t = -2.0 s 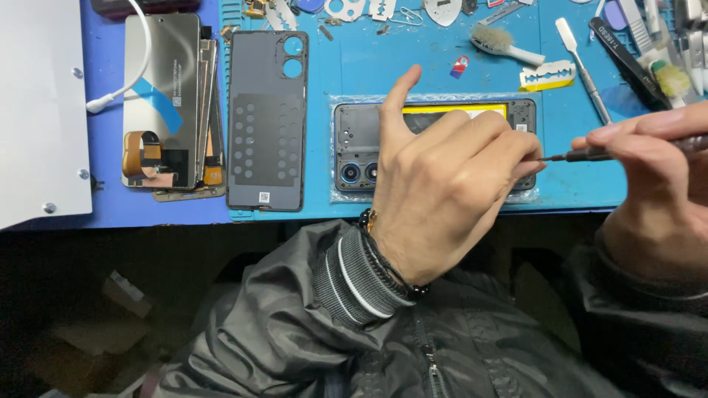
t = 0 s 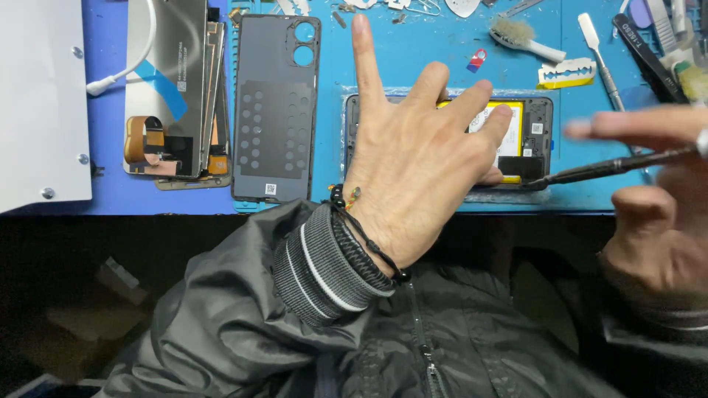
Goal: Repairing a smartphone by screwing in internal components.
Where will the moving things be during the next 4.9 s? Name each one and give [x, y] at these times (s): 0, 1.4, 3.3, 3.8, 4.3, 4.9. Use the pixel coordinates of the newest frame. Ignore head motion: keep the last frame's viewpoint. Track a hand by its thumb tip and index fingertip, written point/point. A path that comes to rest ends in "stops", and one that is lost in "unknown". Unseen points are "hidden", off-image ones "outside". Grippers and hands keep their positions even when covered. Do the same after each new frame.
black precision screwdriver: [619, 166] [608, 162] hidden hidden [629, 58] [626, 32]
left hand: [492, 160]/[488, 114] [501, 156]/[495, 111] [349, 303]/[358, 291] [315, 302]/[319, 287] [313, 288]/[303, 290] [390, 191]/[390, 26]
right hand: [607, 193]/[608, 172] [600, 147]/[604, 136] unknown

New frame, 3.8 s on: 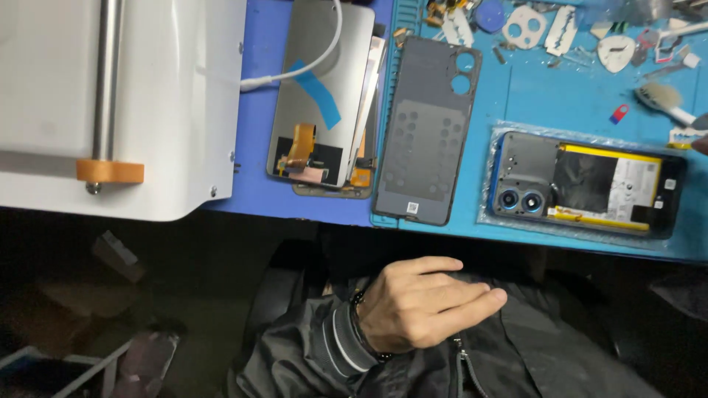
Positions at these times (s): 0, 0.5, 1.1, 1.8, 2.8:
opened smartphone with bubble-wrap pad: [586, 185] [586, 185] [586, 185] [581, 140] [579, 78]
small white-handled cleaning brush: [667, 104] [667, 104] [667, 104] outside hidden
left hand: [483, 307]/[496, 294] [488, 294]/[490, 295] [564, 217]/[659, 89] [599, 168]/[673, 76] [424, 218]/[418, 189]

